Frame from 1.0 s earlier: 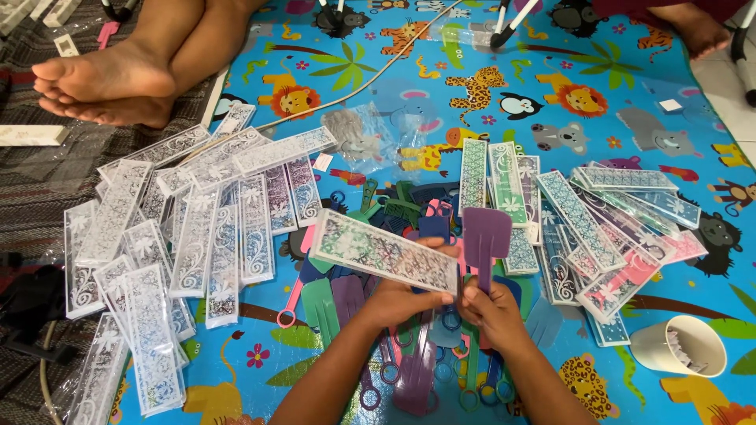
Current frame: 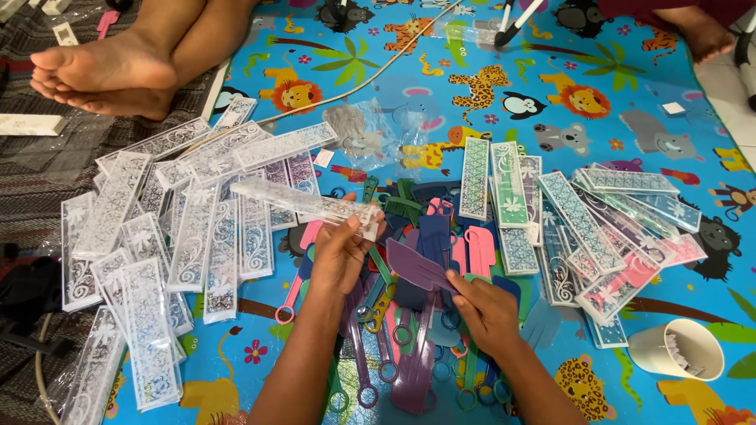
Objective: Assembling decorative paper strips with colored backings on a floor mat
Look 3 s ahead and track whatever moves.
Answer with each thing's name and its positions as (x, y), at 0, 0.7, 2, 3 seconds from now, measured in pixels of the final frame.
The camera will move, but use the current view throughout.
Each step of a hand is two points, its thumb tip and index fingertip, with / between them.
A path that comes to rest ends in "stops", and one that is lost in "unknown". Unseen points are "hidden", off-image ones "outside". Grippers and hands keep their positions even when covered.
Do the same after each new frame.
clear patterned plastic sleeve box: (307, 204) (319, 199) (395, 236) (392, 341)
purple plastic folding fan: (430, 274) (434, 269) (485, 280) (499, 277)
left hand: (355, 219)/(353, 196) (373, 247)/(378, 199) (450, 295)/(445, 237) (462, 293)/(436, 268)
right hand: (457, 297)/(451, 274) (461, 292)/(456, 270) (469, 293)/(465, 276) (471, 295)/(467, 287)

